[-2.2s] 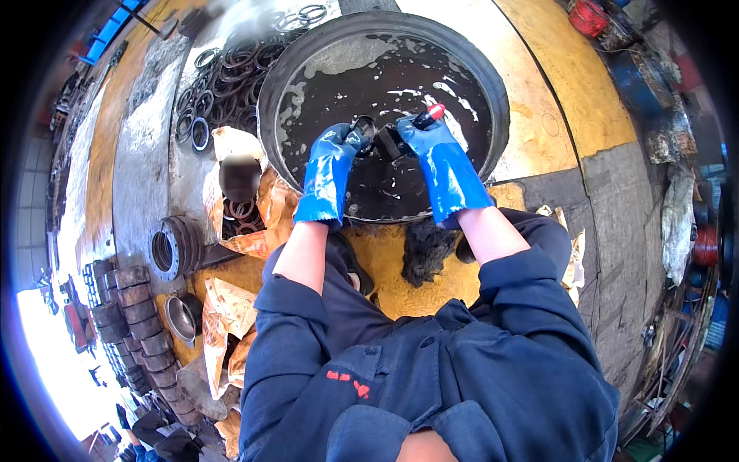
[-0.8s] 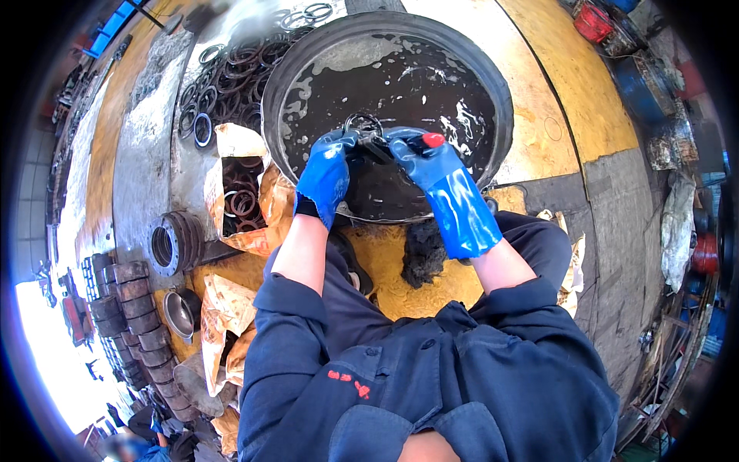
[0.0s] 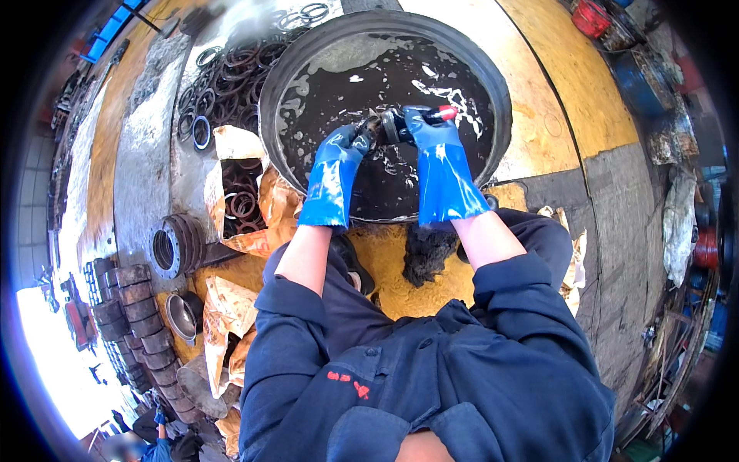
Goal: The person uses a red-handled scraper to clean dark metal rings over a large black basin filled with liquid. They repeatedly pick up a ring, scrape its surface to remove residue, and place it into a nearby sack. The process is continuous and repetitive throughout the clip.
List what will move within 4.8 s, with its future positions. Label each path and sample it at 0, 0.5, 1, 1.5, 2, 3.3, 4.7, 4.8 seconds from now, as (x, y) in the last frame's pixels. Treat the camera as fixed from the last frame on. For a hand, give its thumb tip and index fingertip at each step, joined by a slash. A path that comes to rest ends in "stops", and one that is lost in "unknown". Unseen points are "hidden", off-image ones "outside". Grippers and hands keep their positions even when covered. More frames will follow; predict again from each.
red-tipped brush: (413, 121) (412, 145) (403, 155) (401, 120) (389, 143) (431, 140) (434, 166) (431, 166)
dark metal ring: (369, 134) (378, 118) (394, 155) (375, 142) (368, 139) (361, 135) hidden hidden
left hand: (367, 139)/(365, 131) (371, 126)/(380, 122) (387, 159)/(389, 148) (368, 141)/(372, 142) (365, 137)/(363, 134) (351, 130)/(357, 131) (263, 135)/(257, 128) (316, 123)/(306, 114)
right hand: (403, 117)/(401, 118) (403, 130)/(404, 138) (406, 159)/(408, 147) (388, 120)/(388, 117) (384, 139)/(381, 123) (419, 139)/(420, 130) (429, 164)/(432, 153) (428, 166)/(431, 156)

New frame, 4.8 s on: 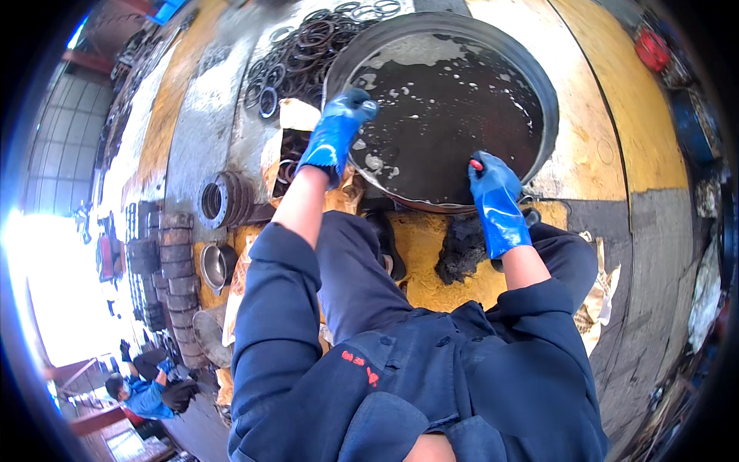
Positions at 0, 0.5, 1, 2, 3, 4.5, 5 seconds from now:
red-tipped brush: (476, 165) (465, 172) (460, 170) (457, 163) (462, 162) (459, 143) (443, 127)
reddish-brown metal ring: hidden hidden hidden (426, 170) (414, 160) (414, 131) (418, 135)
left hand: (373, 107)/(366, 99) (452, 151)/(446, 130) (449, 176)/(445, 167) (432, 182)/(425, 180) (406, 158)/(399, 152) (411, 130)/(411, 127) (410, 132)/(415, 130)
right hand: (473, 165)/(478, 156) (473, 174)/(478, 156) (469, 173)/(476, 151) (466, 170)/(473, 152) (469, 170)/(474, 165) (450, 139)/(448, 145) (435, 129)/(432, 114)

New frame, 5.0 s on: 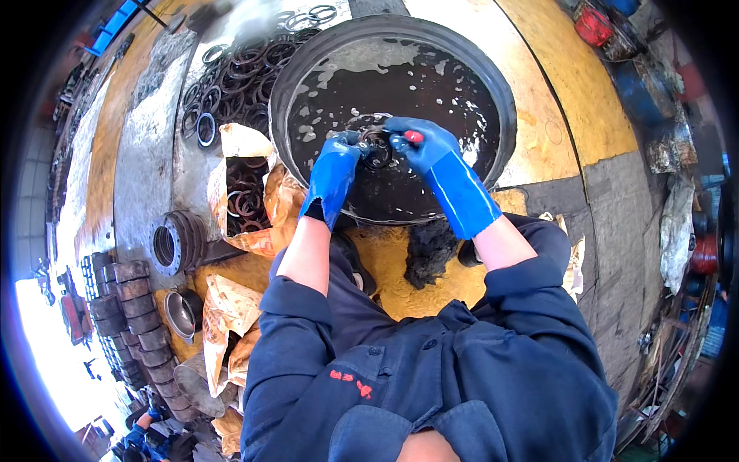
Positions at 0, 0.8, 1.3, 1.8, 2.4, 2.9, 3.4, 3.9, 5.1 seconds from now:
red-tipped brush: (402, 137) (418, 156) (406, 138) (425, 151) (426, 146) (412, 139) (421, 131) (429, 152) (427, 149)
reddish-brown metal ring: (374, 148) (373, 141) (382, 142) (384, 130) (391, 154) (379, 145) (377, 144) (373, 145) (402, 135)
left hand: (366, 146)/(370, 142) (372, 140)/(369, 135) (374, 143)/(373, 135) (369, 132)/(375, 128) (387, 152)/(385, 147) (373, 140)/(379, 139) (375, 140)/(376, 137) (369, 141)/(369, 142) (388, 133)/(389, 126)
right hand: (394, 140)/(389, 124) (413, 148)/(410, 150) (397, 143)/(398, 136) (412, 141)/(413, 146) (424, 156)/(427, 148) (406, 141)/(400, 128) (409, 132)/(406, 124) (420, 152)/(419, 147) (410, 149)/(415, 150)

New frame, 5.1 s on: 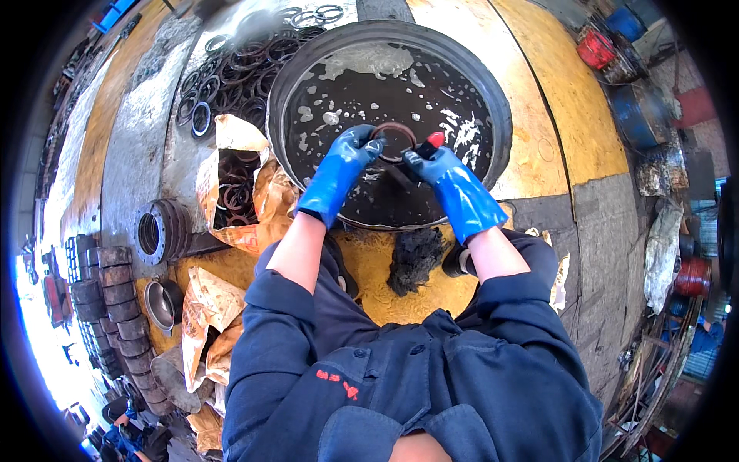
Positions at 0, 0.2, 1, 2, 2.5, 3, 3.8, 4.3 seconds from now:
red-tipped brush: (417, 157) (397, 161) (414, 147) (409, 146) (412, 157) (421, 148) (381, 170) (401, 154)
reddish-brown metal ring: (393, 142) (389, 158) (370, 140) (381, 144) (357, 143) (362, 151) (372, 154) (364, 136)
left hand: (379, 139)/(381, 132) (383, 164)/(383, 147) (366, 143)/(365, 140) (374, 143)/(371, 140) (351, 138)/(353, 144) (354, 146)/(359, 145) (363, 146)/(370, 150) (351, 144)/(358, 143)
right hand: (400, 156)/(405, 157) (401, 169)/(406, 158) (406, 140)/(408, 143) (389, 146)/(390, 146) (396, 157)/(397, 154) (402, 149)/(404, 142) (395, 167)/(393, 157) (394, 153)/(391, 146)

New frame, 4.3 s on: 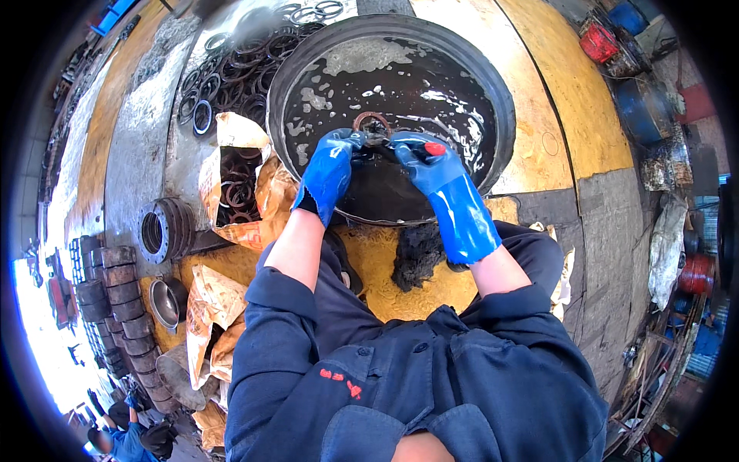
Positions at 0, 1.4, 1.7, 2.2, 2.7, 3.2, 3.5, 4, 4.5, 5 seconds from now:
red-tipped brush: (409, 148) (425, 126) (426, 143) (415, 139) (425, 148) (450, 173) (440, 170) (433, 172) (421, 177) (413, 173)
reddish-brown metal ring: (371, 129) (381, 131) (374, 134) (386, 132) (373, 125) (334, 104) (228, 176) hidden hidden hidden
left hand: (358, 137)/(365, 136) (367, 134)/(365, 128) (368, 135)/(362, 136) (371, 136)/(369, 128) (365, 130)/(365, 130) (322, 117)/(320, 116) (224, 168)/(231, 169) (341, 126)/(329, 116) (341, 165)/(336, 156) (351, 189)/(345, 183)
right hand: (401, 146)/(398, 140) (435, 114)/(432, 117) (416, 138)/(417, 136) (404, 137)/(403, 133) (420, 144)/(419, 129) (436, 168)/(436, 158) (433, 167)/(435, 157) (426, 171)/(430, 160) (422, 176)/(429, 169) (420, 175)/(425, 168)

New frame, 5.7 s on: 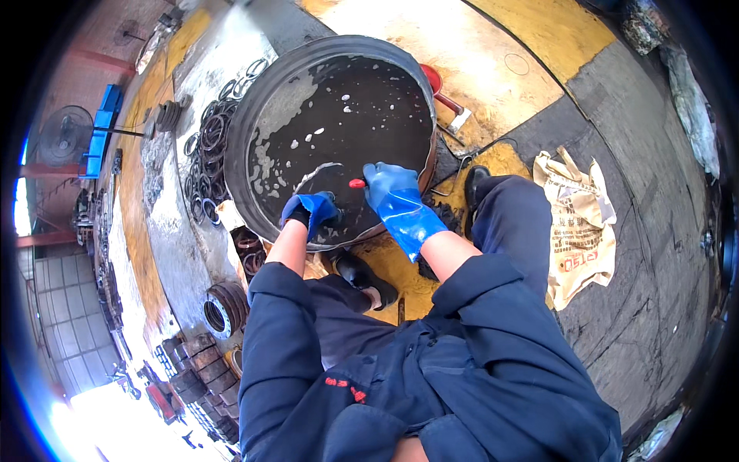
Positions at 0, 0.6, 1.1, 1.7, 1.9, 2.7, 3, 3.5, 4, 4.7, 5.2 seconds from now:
red-tipped brush: (358, 184) (358, 183) (369, 171) (345, 155) (330, 161) (328, 169) (330, 156) (356, 163) (346, 173) (327, 164) (335, 151)
dark brown metal ring: hidden (344, 218) (324, 191) (326, 186) (320, 184) (315, 185) (316, 183) (305, 171) (336, 177) (317, 182) (311, 180)
left hand: (334, 218)/(330, 208) (334, 219)/(328, 209) (315, 193)/(318, 192) (320, 186)/(320, 183) (316, 185)/(318, 183) (308, 185)/(312, 184) (309, 181)/(311, 178) (300, 177)/(299, 173) (331, 180)/(323, 162) (305, 183)/(312, 177) (303, 182)/(308, 178)
right hand: (368, 186)/(370, 176) (369, 183)/(372, 176) (368, 175)/(374, 167) (330, 159)/(335, 153) (313, 170)/(312, 165) (319, 175)/(312, 166) (324, 166)/(316, 158) (341, 157)/(349, 165) (352, 177)/(353, 165) (322, 173)/(312, 164) (327, 161)/(323, 153)

